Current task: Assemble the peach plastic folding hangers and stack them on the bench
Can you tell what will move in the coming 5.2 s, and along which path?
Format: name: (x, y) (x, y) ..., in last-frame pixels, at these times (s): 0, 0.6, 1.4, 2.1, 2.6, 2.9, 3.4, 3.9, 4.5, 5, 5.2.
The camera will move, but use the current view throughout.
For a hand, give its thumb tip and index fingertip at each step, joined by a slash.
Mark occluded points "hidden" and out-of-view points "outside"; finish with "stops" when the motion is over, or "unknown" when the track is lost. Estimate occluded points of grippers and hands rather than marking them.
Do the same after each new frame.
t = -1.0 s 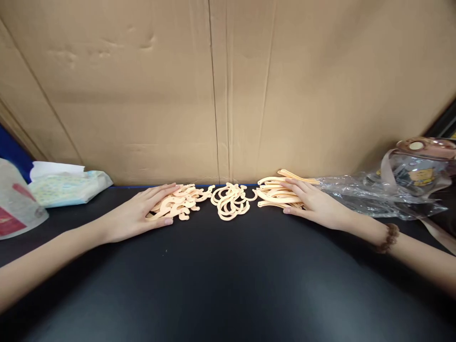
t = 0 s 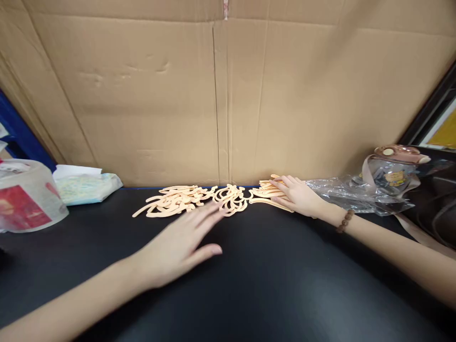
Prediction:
left hand: (211, 240)/(219, 205) (253, 266)/(234, 227) (238, 267)/(236, 231) (238, 265)/(227, 227) unknown
right hand: (273, 198)/(269, 183) (259, 269)/(251, 226) (266, 277)/(252, 238) (266, 277)/(254, 233) unknown

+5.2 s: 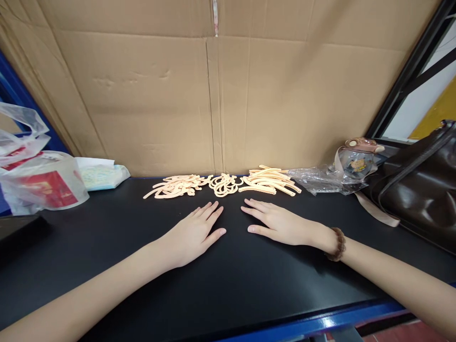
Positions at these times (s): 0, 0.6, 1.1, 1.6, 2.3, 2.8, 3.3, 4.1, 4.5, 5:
flat peach hanger arm with notched end: hidden hidden hidden hidden hidden hidden hidden hidden (168, 189) (171, 178)
left hand: (225, 231)/(223, 209) (199, 198)/(196, 197) (213, 200)/(215, 190) (224, 186)/(220, 179) (238, 244)/(248, 225) (234, 243)/(248, 225) (210, 202)/(214, 187) (177, 192)/(178, 183) (175, 189)/(176, 191) (179, 178)/(175, 182)

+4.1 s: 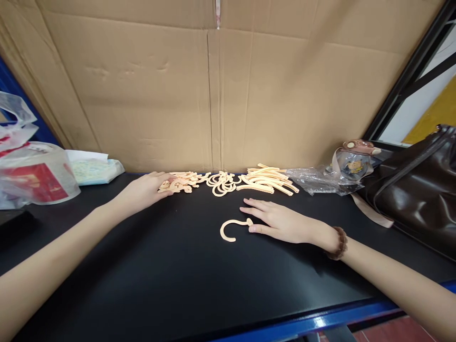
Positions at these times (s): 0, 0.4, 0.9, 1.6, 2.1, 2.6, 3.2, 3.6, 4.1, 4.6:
flat peach hanger arm with notched end: hidden (165, 185) (167, 174) (214, 235) stops
flat peach hanger arm with notched end: hidden hidden hidden hidden hidden (173, 182) (209, 218) (213, 216) hidden hidden
left hand: (173, 188)/(175, 180) (172, 186)/(173, 187) (177, 174)/(172, 178) (222, 213)/(215, 211) (176, 192)/(176, 188) (180, 188)/(182, 189) (206, 220)/(207, 223) (228, 223)/(222, 219) (232, 226)/(234, 219) (232, 226)/(234, 220)

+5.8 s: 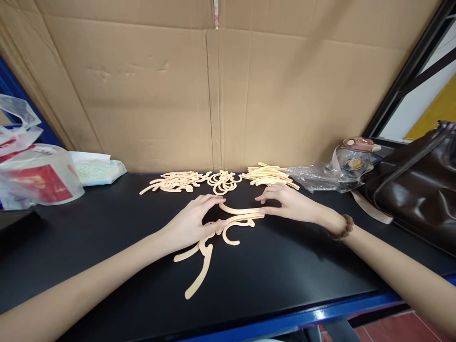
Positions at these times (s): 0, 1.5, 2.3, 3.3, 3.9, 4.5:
grooved peach hanger arm: (242, 218) (237, 208) stops
left hand: (228, 221)/(227, 202) (223, 210)/(221, 200) (222, 208)/(220, 209) (221, 208)/(219, 209) (221, 209)/(218, 209) (218, 205)/(214, 209)
right hand: (259, 210)/(255, 202) (257, 207)/(253, 207) (255, 211)/(250, 206) (254, 214)/(254, 212) (256, 207)/(254, 205) (254, 212)/(253, 212)

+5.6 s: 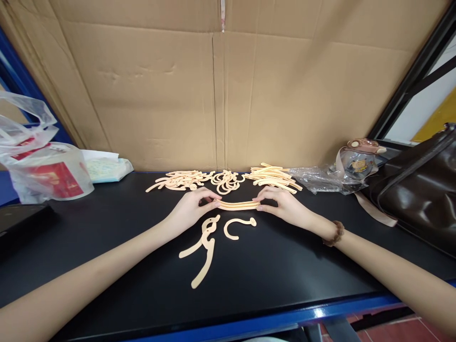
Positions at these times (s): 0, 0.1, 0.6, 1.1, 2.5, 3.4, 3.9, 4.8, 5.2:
peach plastic hanger hook: (235, 221) (235, 221) (235, 221) (235, 221) (235, 221) (249, 203) (264, 179) (265, 183) (263, 187)
grooved peach hanger arm: (237, 204) (237, 204) (237, 203) (240, 201) (233, 209) (236, 209) (240, 203) (234, 221) (230, 192)
left hand: (222, 202)/(222, 203) (223, 202)/(222, 203) (222, 199)/(222, 199) (214, 187)/(215, 183) (216, 206)/(219, 210) (227, 220)/(226, 218) (223, 208)/(233, 204) (227, 211)/(236, 212) (229, 202)/(229, 190)
right hand: (257, 207)/(254, 204) (257, 207)/(254, 204) (256, 206)/(253, 204) (260, 203)/(256, 198) (253, 226)/(249, 222) (257, 210)/(258, 213) (266, 190)/(265, 195) (262, 195)/(264, 203) (259, 200)/(261, 206)

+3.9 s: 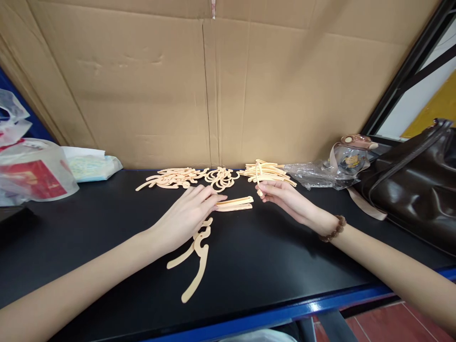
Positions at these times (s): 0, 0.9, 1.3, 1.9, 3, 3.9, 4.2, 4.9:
peach plastic hanger hook: (258, 177) (259, 180) (257, 185) (251, 189) (239, 198) (225, 207) (227, 201) (224, 202)
grooved peach hanger arm: (234, 201) (226, 220) (222, 190) (205, 214) (201, 215) (204, 218) (200, 214) (200, 216)
left hand: (216, 207)/(226, 203) (219, 210)/(229, 210) (221, 201)/(222, 188) (227, 219)/(220, 224) (228, 224)/(217, 226) (229, 226)/(230, 229) (225, 222)/(220, 225) (220, 224)/(220, 226)
right hand: (259, 187)/(259, 193) (256, 192)/(258, 201) (253, 198)/(255, 204) (251, 205)/(252, 210) (233, 213)/(233, 189) (230, 216)/(226, 203) (229, 220)/(225, 214) (228, 223)/(228, 219)

